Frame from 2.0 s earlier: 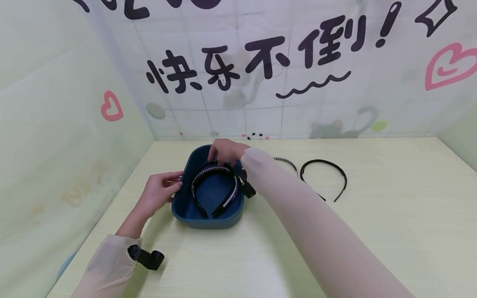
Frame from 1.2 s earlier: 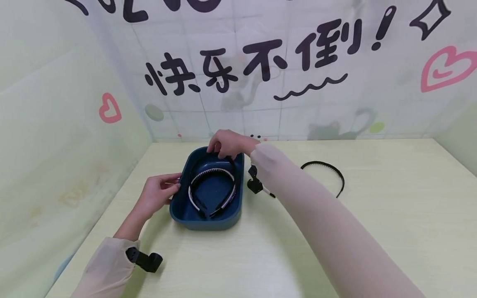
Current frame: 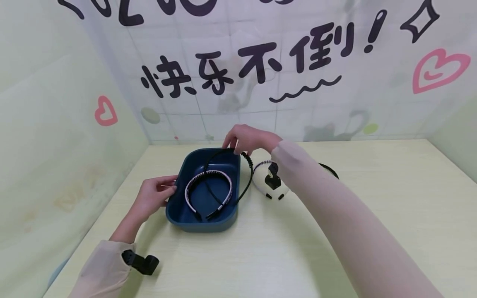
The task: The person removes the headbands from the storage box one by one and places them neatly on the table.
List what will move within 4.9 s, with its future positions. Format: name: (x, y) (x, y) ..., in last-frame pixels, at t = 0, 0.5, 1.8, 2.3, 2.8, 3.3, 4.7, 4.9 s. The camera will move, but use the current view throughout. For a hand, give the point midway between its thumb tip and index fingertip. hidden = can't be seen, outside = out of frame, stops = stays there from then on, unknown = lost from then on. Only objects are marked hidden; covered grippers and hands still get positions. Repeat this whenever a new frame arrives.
thick black headband: (228, 176) (240, 175) (271, 178) (283, 181) (292, 184) (302, 184) (326, 182) (331, 182)
right hand: (222, 150) (233, 149) (264, 154) (275, 156) (285, 159) (294, 160) (316, 159) (321, 158)

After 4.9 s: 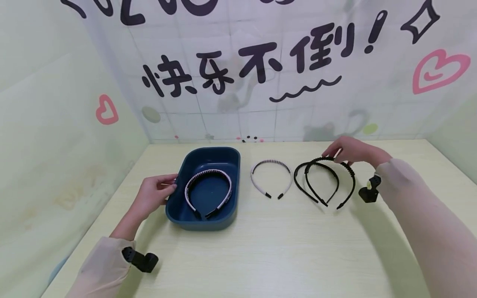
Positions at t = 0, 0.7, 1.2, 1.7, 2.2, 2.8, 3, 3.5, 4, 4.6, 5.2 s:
thick black headband: (330, 182) (347, 181) (356, 184) (364, 186) stops
right hand: (320, 158) (335, 159) (344, 162) (349, 164) (350, 164) (349, 164) (345, 161) (297, 151) (246, 152) (209, 157) (201, 164)

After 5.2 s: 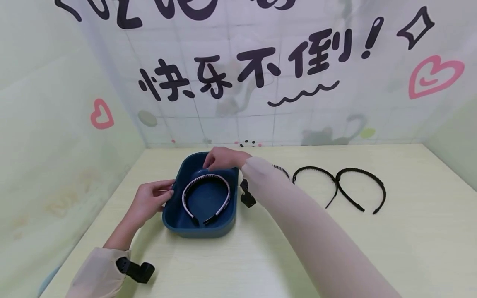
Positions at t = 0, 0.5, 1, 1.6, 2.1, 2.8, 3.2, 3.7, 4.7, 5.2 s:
pale lilac toothed headband: (206, 199) (206, 199) (206, 199) (206, 198) (206, 195) (206, 187) (207, 185) (220, 192) (254, 196) (270, 203)
right hand: (199, 169) (200, 173) (200, 175) (202, 174) (201, 172) (200, 160) (202, 158) (214, 162) (248, 167) (262, 173)

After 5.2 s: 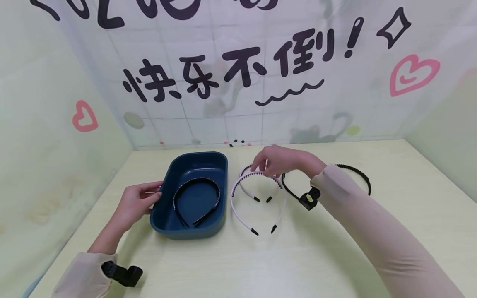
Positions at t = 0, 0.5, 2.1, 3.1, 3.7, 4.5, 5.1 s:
pale lilac toothed headband: (258, 202) (261, 214) (262, 234) stops
right hand: (250, 172) (256, 186) (255, 204) (255, 207) (253, 199) (238, 182) (226, 173)

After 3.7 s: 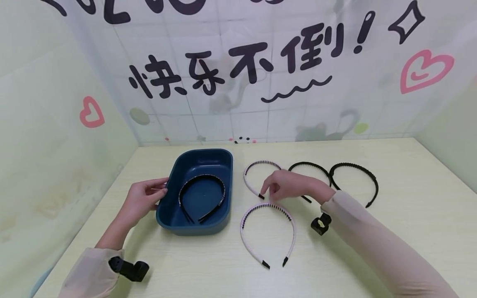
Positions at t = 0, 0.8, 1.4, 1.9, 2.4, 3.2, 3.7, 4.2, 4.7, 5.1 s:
right hand: (258, 197) (243, 180) (232, 171) (218, 163) (208, 164) (191, 166) (187, 167) (186, 172) (189, 173) (191, 175)

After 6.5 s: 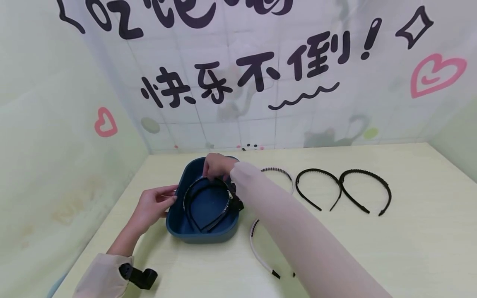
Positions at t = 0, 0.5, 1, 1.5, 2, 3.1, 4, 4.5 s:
thin black beaded headband: (208, 202) (206, 199) (208, 197) (215, 201) (231, 205) (284, 213) (320, 227) (337, 237)
right hand: (200, 177) (199, 171) (201, 167) (205, 171) (218, 175) (266, 183) (300, 195) (314, 205)

